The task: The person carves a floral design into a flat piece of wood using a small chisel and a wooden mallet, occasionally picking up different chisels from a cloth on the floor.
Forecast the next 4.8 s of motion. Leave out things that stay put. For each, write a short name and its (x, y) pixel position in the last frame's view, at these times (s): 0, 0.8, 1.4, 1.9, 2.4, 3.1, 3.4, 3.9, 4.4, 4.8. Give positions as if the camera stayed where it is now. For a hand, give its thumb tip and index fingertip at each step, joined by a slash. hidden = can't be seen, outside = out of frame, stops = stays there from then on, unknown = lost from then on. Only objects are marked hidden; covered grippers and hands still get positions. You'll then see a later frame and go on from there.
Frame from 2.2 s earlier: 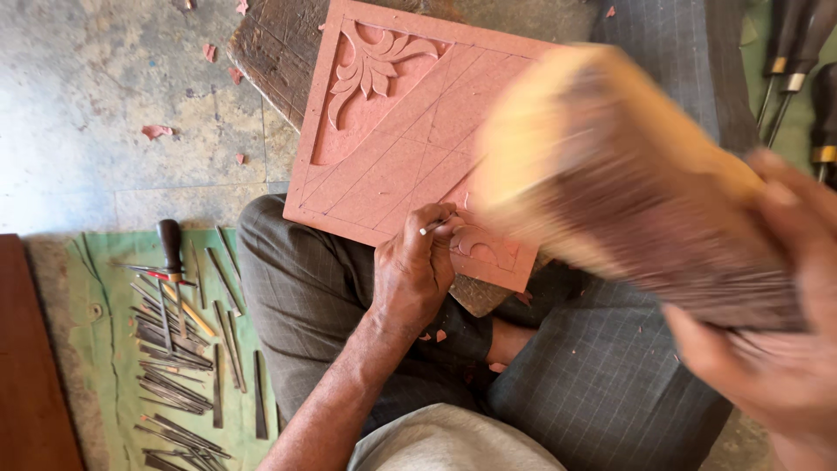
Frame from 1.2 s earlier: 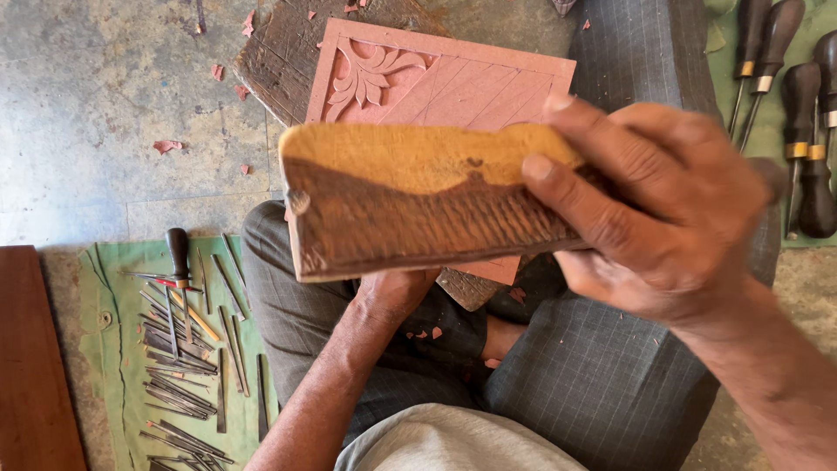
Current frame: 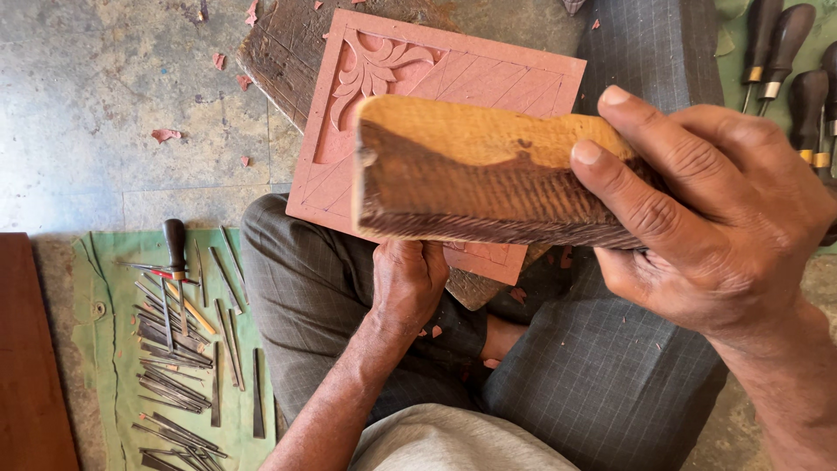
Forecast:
two-tone wooden mallet: (530, 177) (484, 215) (735, 158) (635, 162) (544, 170) (588, 152) (554, 168) (558, 172) (631, 136) (647, 123)
thin steel chisel: hidden hidden (437, 200) (449, 209) hidden hidden hidden hidden hidden (503, 187)
left hand: (435, 229)/(433, 227) (437, 248)/(436, 241) (464, 193)/(453, 188) (475, 199)/(461, 194) (473, 224)/(473, 221) (455, 210)/(454, 202) (460, 225)/(460, 224) (470, 214)/(470, 213) (484, 169)/(493, 144) (486, 180)/(508, 183)
right hand: (589, 186)/(579, 152) (534, 192)/(513, 178) (722, 239)/outside (660, 204)/(714, 144) (584, 156)/(573, 137) (647, 150)/(647, 121) (599, 167)/(603, 134) (605, 162)/(582, 147) (692, 185)/(733, 117) (679, 194)/(756, 113)

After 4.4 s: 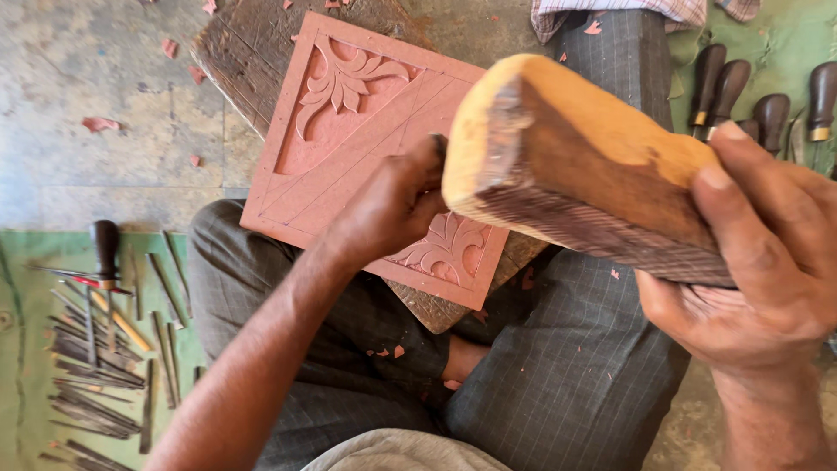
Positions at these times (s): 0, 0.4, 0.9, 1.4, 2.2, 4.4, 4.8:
two-tone wooden mallet: (602, 177) (617, 166) (622, 167) (603, 185) (762, 262) (751, 334) (779, 299)
thin steel chisel: hidden (475, 210) (491, 196) (499, 210) (321, 194) (341, 182) (341, 182)
wider flat steel chisel: (163, 360) (163, 360) (163, 360) (163, 360) (163, 360) hidden (145, 367)
left hand: (455, 192)/(465, 167) (456, 202)/(477, 206) (454, 205)/(481, 208) (453, 208)/(516, 195) (360, 206)/(353, 195) (206, 360)/(183, 364) (163, 366)/(147, 358)
right hand: (653, 226)/(698, 172) (641, 235)/(720, 171) (631, 250)/(714, 184) (606, 257)/(674, 192) (710, 346)/(737, 299) (762, 306)/(785, 233) (756, 339)/(777, 278)

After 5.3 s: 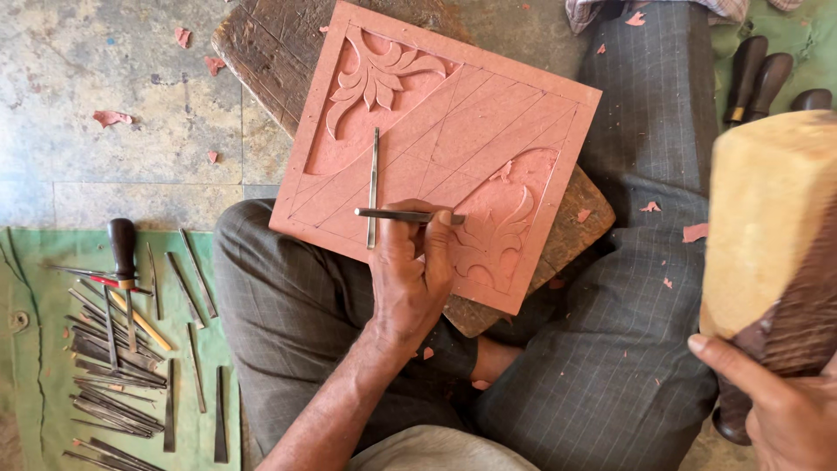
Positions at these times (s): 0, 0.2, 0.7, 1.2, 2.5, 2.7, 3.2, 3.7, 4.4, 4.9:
two-tone wooden mallet: (774, 255) (716, 223) (510, 204) (490, 207) (583, 200) (628, 184) (662, 155) (593, 175) (575, 192) (783, 251)
wider flat steel chisel: (408, 216) (415, 223) hidden hidden (368, 193) hidden hidden hidden hidden (328, 118)
left hand: (446, 215)/(436, 210) (449, 222)/(441, 217) (450, 255)/(449, 258) (451, 250)/(450, 237) (438, 224)/(434, 205) (443, 203)/(454, 185) (449, 209)/(472, 187) (431, 229)/(460, 208) (440, 223)/(462, 210) (380, 177)/(378, 153)
right hand: (703, 341)/(733, 293) (674, 314)/(727, 240) (574, 211)/(551, 180) (603, 219)/(597, 191) (653, 228)/(691, 192) (683, 242)/(747, 185) (694, 258)/(824, 176) (645, 232)/(707, 188) (648, 243)/(707, 206) (717, 338)/(765, 295)

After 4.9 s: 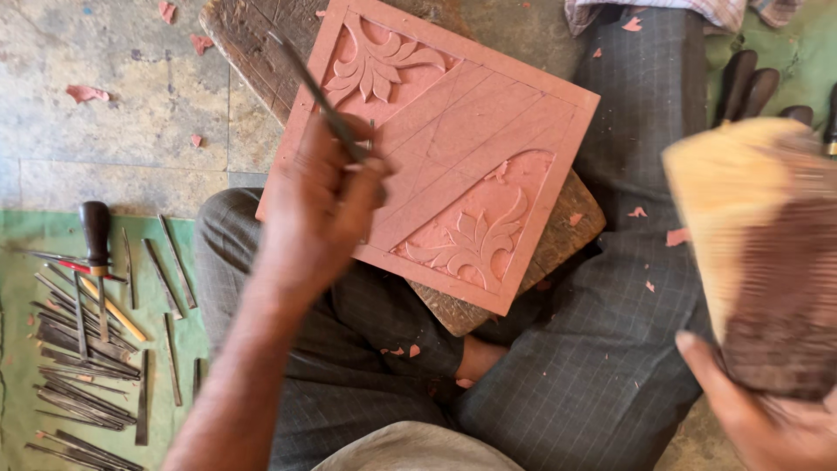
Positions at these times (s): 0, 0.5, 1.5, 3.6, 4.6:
two-tone wooden mallet: (765, 262) (764, 286) (753, 270) (731, 325) (764, 278)
thin steel chisel: (370, 175) (370, 175) (372, 167) hidden (175, 291)
wider flat steel chisel: (324, 107) (326, 141) (343, 139) hidden (334, 165)
thin steel chisel: (173, 358) (173, 358) (173, 358) hidden (405, 234)
left hand: (374, 171)/(373, 146) (373, 166)/(374, 159) (364, 192)/(356, 175) (198, 342)/(186, 351) (431, 227)/(421, 220)
right hand: (698, 343)/(746, 303) (710, 379)/(709, 345) (688, 353)/(751, 297) (680, 301)/(725, 262) (699, 347)/(770, 298)

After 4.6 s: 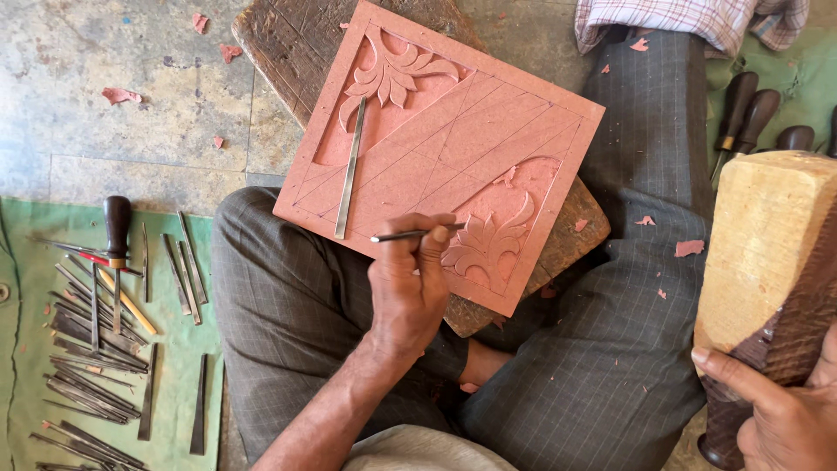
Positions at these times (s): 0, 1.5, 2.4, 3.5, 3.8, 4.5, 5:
two-tone wooden mallet: (768, 288) (515, 219) (582, 177) (631, 175) (604, 181) (786, 253) (804, 385)
thin steel chisel: (416, 233) hidden hidden hidden hidden (356, 113) (374, 259)
left hand: (441, 228)/(431, 221) (443, 257)/(448, 261) (445, 214)/(459, 200) (465, 209)/(484, 196) (467, 210)/(511, 197) (408, 149)/(406, 131) (417, 282)/(412, 264)
right hand: (704, 357)/(774, 308) (561, 216)/(525, 207) (666, 238)/(688, 176) (674, 244)/(743, 174) (657, 235)/(698, 178) (721, 349)/(752, 293) (782, 426)/(797, 362)

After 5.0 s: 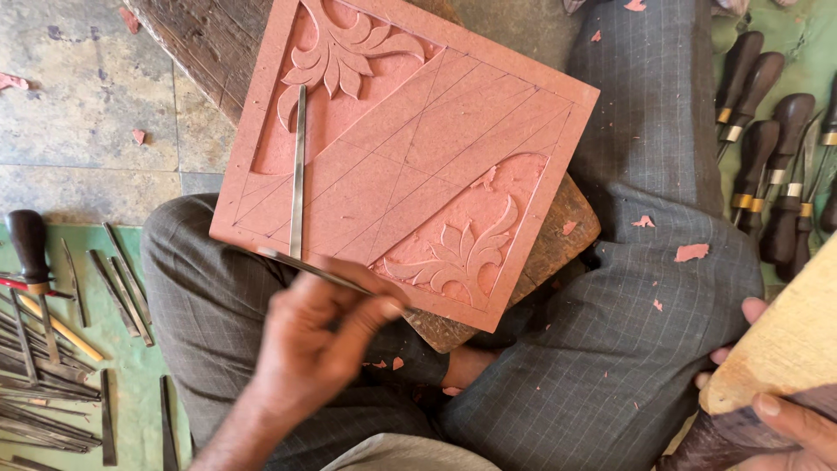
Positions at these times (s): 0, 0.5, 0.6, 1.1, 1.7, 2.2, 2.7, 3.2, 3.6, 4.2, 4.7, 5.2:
two-tone wooden mallet: (778, 360) (787, 350) (790, 348) (791, 345) (774, 355) (758, 360) (740, 349) (721, 352) (764, 330) (784, 317) (770, 336) (767, 329)
wider flat steel chisel: (299, 171) (299, 171) (299, 171) (299, 171) (299, 171) (299, 171) (299, 171) (299, 171) (306, 178) (318, 190) (321, 238) (373, 249)
thin steel chisel: (337, 280) (411, 329) (407, 331) (417, 332) (366, 306) (358, 150) (369, 119) (365, 136) stops
left hand: (388, 303)/(381, 284) (449, 363)/(434, 353) (446, 360)/(426, 352) (446, 361)/(445, 347) (408, 327)/(401, 305) (353, 196)/(345, 191) (356, 148)/(351, 155) (303, 173)/(291, 151) (327, 172)/(303, 140) (338, 182)/(301, 152) (377, 217)/(372, 194) (391, 239)/(394, 228)
right hand: (755, 401)/(772, 335) (746, 390)/(795, 334) (744, 387)/(785, 352) (747, 390)/(766, 372) (751, 366)/(775, 321) (752, 359)/(781, 303) (739, 333)/(772, 279) (706, 313)/(744, 261) (733, 341)/(778, 286) (747, 355)/(799, 297) (745, 365)/(777, 305) (740, 358)/(767, 302)

